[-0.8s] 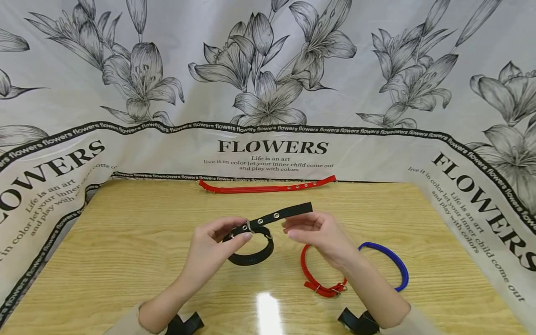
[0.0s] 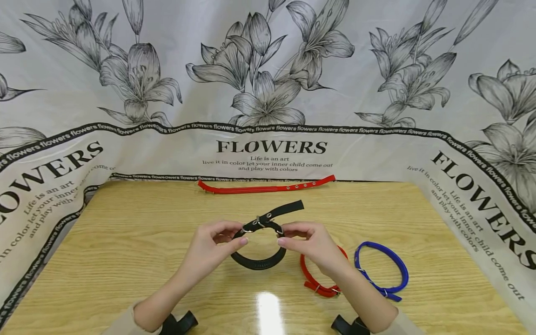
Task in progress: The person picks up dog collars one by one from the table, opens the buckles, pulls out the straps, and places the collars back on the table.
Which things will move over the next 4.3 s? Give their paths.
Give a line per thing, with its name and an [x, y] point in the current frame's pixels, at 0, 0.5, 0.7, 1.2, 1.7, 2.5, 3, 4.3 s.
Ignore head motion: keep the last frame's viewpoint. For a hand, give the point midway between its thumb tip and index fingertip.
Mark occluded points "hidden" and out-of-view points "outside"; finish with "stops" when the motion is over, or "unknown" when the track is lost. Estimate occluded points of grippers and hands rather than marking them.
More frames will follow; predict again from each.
black dog collar: [260, 241] [260, 238] [261, 237] [261, 236] [259, 243] [256, 251] [257, 252] [262, 247]
left hand: [255, 233] [250, 232] [249, 232] [248, 232] [253, 232] [257, 236] [259, 237] [246, 227]
right hand: [286, 235] [292, 229] [295, 227] [297, 227] [292, 234] [285, 234] [282, 233] [300, 221]

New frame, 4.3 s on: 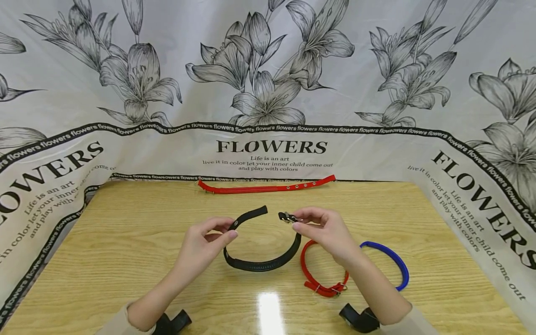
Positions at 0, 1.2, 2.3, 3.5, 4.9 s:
black dog collar: [262, 247] [264, 228] [267, 197] stops
left hand: [246, 227] [215, 205] [205, 193] [205, 190] [275, 247]
right hand: [300, 221] [333, 197] [342, 184] [341, 186] [345, 251]

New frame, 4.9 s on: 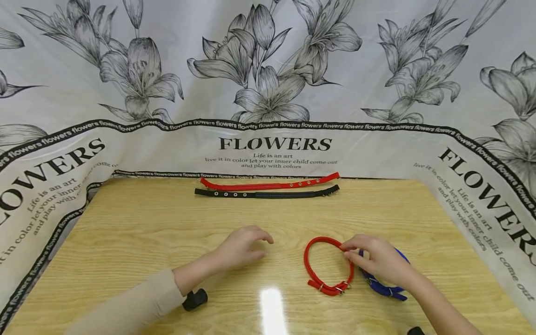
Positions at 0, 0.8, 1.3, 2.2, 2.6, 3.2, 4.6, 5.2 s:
red dog collar: [328, 266] [329, 266] [317, 267] [288, 240] [278, 232] [274, 231] [273, 240] [273, 237]
left hand: [278, 246] [325, 277] [313, 275] [286, 244] [280, 233] [279, 228] [273, 237] [269, 236]
right hand: [350, 251] [341, 293] [330, 292] [307, 249] [295, 230] [290, 225] [296, 226] [298, 217]

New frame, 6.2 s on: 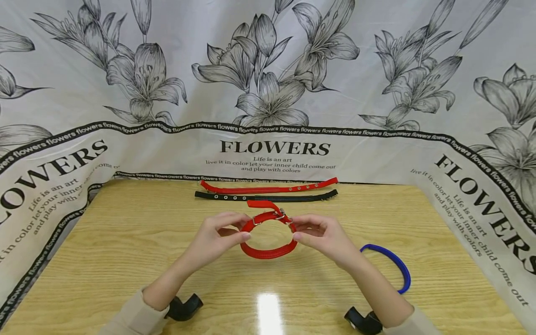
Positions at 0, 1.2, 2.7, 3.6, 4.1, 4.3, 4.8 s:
red dog collar: [269, 234] [268, 238] [272, 242] stops

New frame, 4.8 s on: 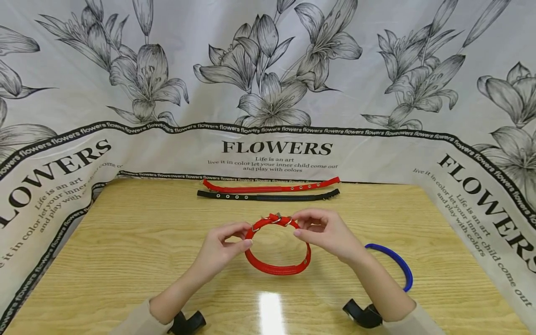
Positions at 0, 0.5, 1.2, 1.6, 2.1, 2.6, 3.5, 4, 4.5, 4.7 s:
red dog collar: [277, 245] [277, 248] [277, 249] [277, 249] [267, 246] [269, 235] [270, 207] stops
left hand: [262, 235] [259, 237] [258, 237] [258, 236] [230, 215] [217, 202] [210, 193] stops
right hand: [301, 226] [302, 229] [305, 233] [305, 232] [324, 215] [337, 202] [353, 194] [349, 200] [339, 200] [341, 199]

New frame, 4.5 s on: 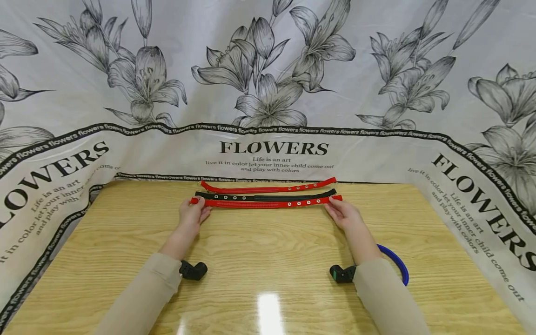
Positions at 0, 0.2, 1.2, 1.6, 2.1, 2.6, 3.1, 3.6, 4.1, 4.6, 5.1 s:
blue dog collar: [392, 263] [392, 263] [392, 263] [392, 263] [392, 263] [392, 263] [374, 268] [363, 260] [350, 256] [328, 250] [297, 236]
left hand: [208, 197] [209, 196] [207, 196] [209, 196] [252, 211] [307, 239] [343, 252] [358, 255] [344, 250] [321, 238] [290, 223]
right hand: [336, 197] [338, 197] [346, 193] [364, 194] [388, 206] [397, 241] [396, 253] [388, 256] [374, 251] [351, 237] [322, 221]

